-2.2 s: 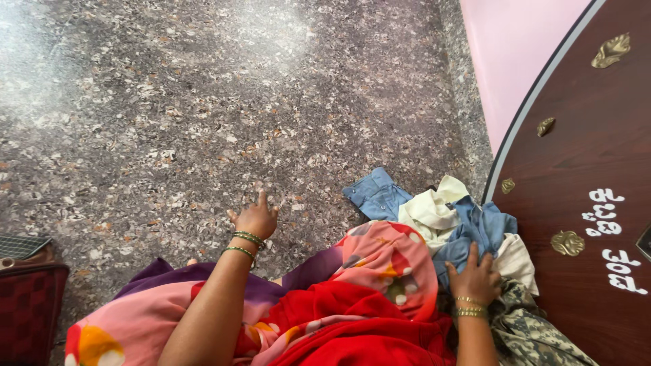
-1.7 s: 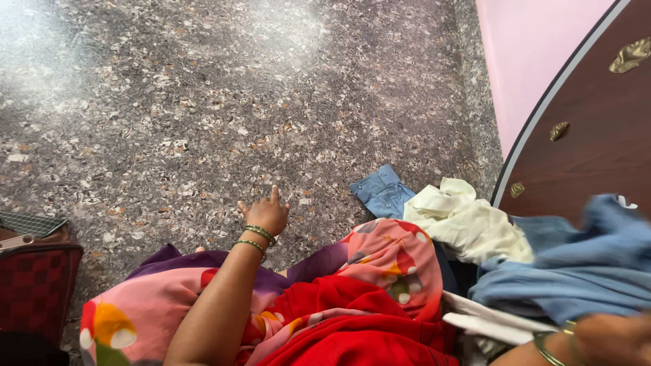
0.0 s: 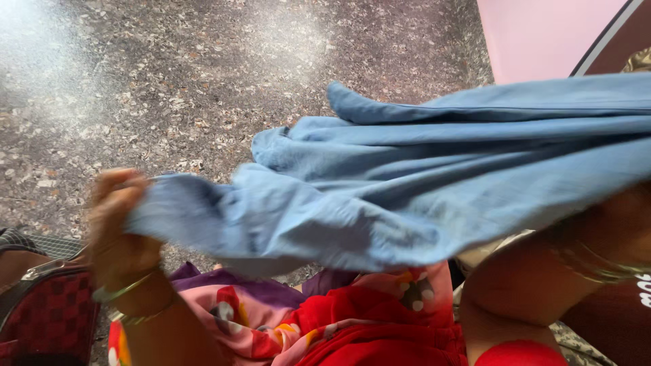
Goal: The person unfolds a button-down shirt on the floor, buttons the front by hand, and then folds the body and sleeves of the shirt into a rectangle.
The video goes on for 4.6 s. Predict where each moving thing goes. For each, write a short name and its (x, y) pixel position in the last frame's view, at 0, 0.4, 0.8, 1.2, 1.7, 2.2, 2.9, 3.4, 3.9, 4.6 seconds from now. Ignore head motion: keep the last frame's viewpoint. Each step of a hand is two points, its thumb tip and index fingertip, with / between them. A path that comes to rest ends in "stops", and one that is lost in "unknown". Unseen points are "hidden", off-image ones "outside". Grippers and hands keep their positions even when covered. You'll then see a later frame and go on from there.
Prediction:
blue button-down shirt: (392, 173) (275, 130) (288, 167) (292, 169) (293, 171) (282, 160) (268, 203) (269, 169) (280, 158) (281, 154)
left hand: (174, 219)/(143, 199) (91, 35)/(80, 22) (242, 203)/(217, 182) (253, 229)/(219, 200) (233, 210)/(212, 205) (115, 162)/(103, 161) (154, 209)/(126, 226) (115, 150)/(110, 146) (251, 195)/(240, 164) (292, 226)/(286, 199)
right hand: (591, 113)/(579, 106) (435, 93)/(429, 90) (405, 223)/(409, 208) (414, 237)/(416, 238) (350, 173)/(375, 162) (436, 129)/(433, 125) (332, 183)/(342, 179) (419, 37)/(418, 24) (324, 205)/(321, 197) (293, 210)/(289, 205)

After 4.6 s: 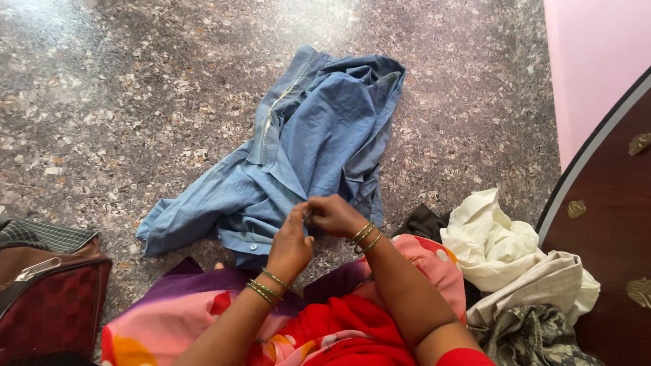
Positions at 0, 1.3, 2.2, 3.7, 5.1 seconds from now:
blue button-down shirt: (300, 153) (314, 165) (272, 151) (269, 162) (268, 151)
left hand: (310, 236)/(304, 207) (208, 186)/(212, 182) (290, 243)/(285, 222) (286, 210)/(274, 197) (279, 185)/(270, 170)
right hand: (311, 216)/(308, 210) (379, 156)/(372, 135) (349, 198)/(354, 187) (370, 319)/(362, 315) (356, 165)/(360, 159)

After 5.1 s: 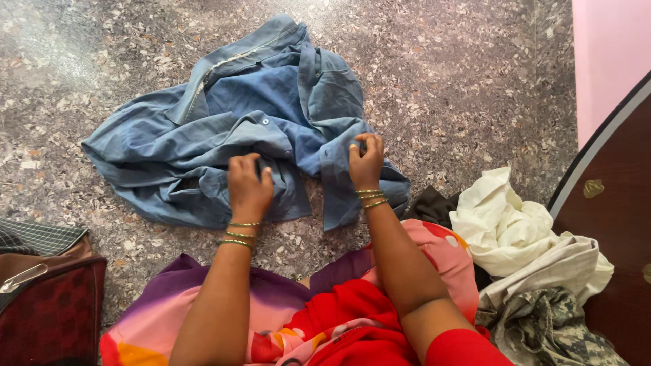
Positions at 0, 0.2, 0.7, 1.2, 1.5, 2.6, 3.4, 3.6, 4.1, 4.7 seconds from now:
left hand: (268, 170)/(257, 154) (292, 209)/(292, 176) (279, 203)/(261, 202) (281, 204)/(281, 193) (281, 204)/(282, 198) (305, 199)/(305, 195) (305, 191)/(303, 188) (305, 191)/(303, 189) (303, 190)/(301, 189) (286, 181)/(284, 178)
right hand: (351, 145)/(356, 139) (324, 163)/(326, 161) (339, 161)/(345, 157) (335, 192)/(338, 182) (338, 191)/(338, 183) (329, 188)/(329, 177) (307, 190)/(312, 184) (307, 190)/(311, 183) (312, 187)/(308, 177) (333, 167)/(334, 153)

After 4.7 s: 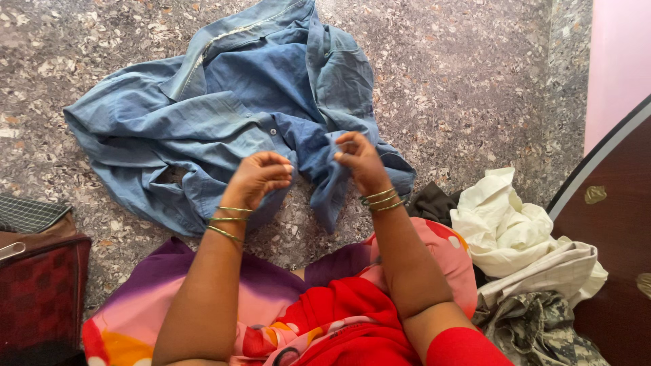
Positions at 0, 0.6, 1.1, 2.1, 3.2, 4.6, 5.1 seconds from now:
left hand: (285, 169)/(283, 166) (285, 179)/(286, 175) (279, 171)/(279, 168) (306, 195)/(304, 190) (301, 182)/(299, 180) (300, 187)/(297, 190) (303, 187)/(298, 186)
right hand: (335, 157)/(337, 143) (327, 168)/(323, 160) (294, 200)/(293, 180) (316, 188)/(318, 180) (308, 184)/(308, 175) (309, 187)/(306, 173) (313, 184)/(315, 169)

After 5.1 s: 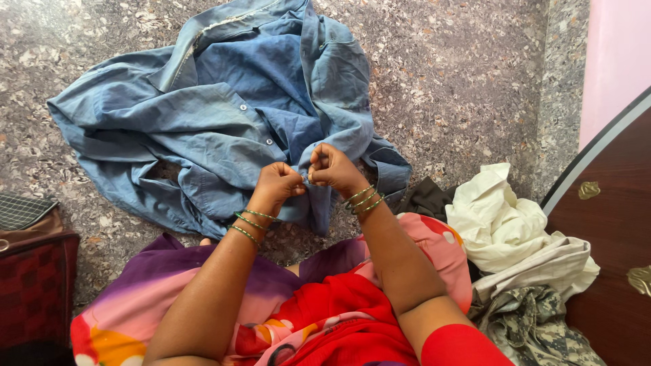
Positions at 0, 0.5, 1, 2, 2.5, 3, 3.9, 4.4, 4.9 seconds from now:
left hand: (301, 179)/(296, 178) (307, 180)/(298, 178) (320, 213)/(313, 211) (294, 190)/(294, 182) (303, 180)/(299, 177) (305, 173)/(303, 172) (303, 168)/(301, 168) (301, 168)/(299, 168) (302, 169)/(299, 173)
right hand: (311, 176)/(313, 161) (316, 174)/(317, 166) (318, 159)/(328, 158) (345, 164)/(347, 155) (325, 179)/(321, 165) (335, 165)/(334, 159) (309, 167)/(315, 155) (309, 166)/(314, 160) (307, 172)/(308, 165)

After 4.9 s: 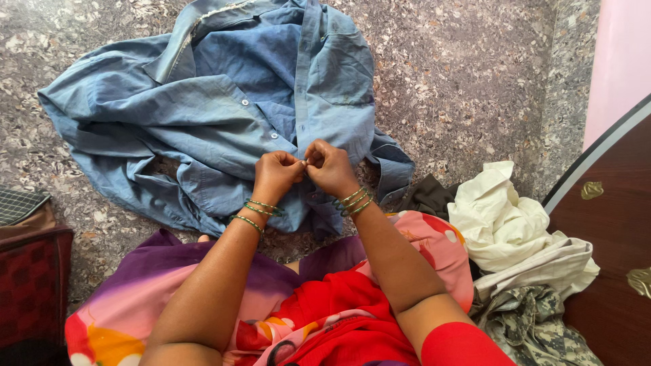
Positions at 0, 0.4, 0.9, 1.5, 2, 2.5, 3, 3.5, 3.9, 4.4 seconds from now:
left hand: (303, 161)/(299, 166) (300, 165)/(296, 171) (304, 167)/(297, 167) (314, 206)/(310, 201) (300, 169)/(296, 163) (289, 171)/(291, 169) (302, 160)/(299, 158) (300, 159)/(297, 156) (299, 160)/(297, 158) (303, 162)/(300, 163)

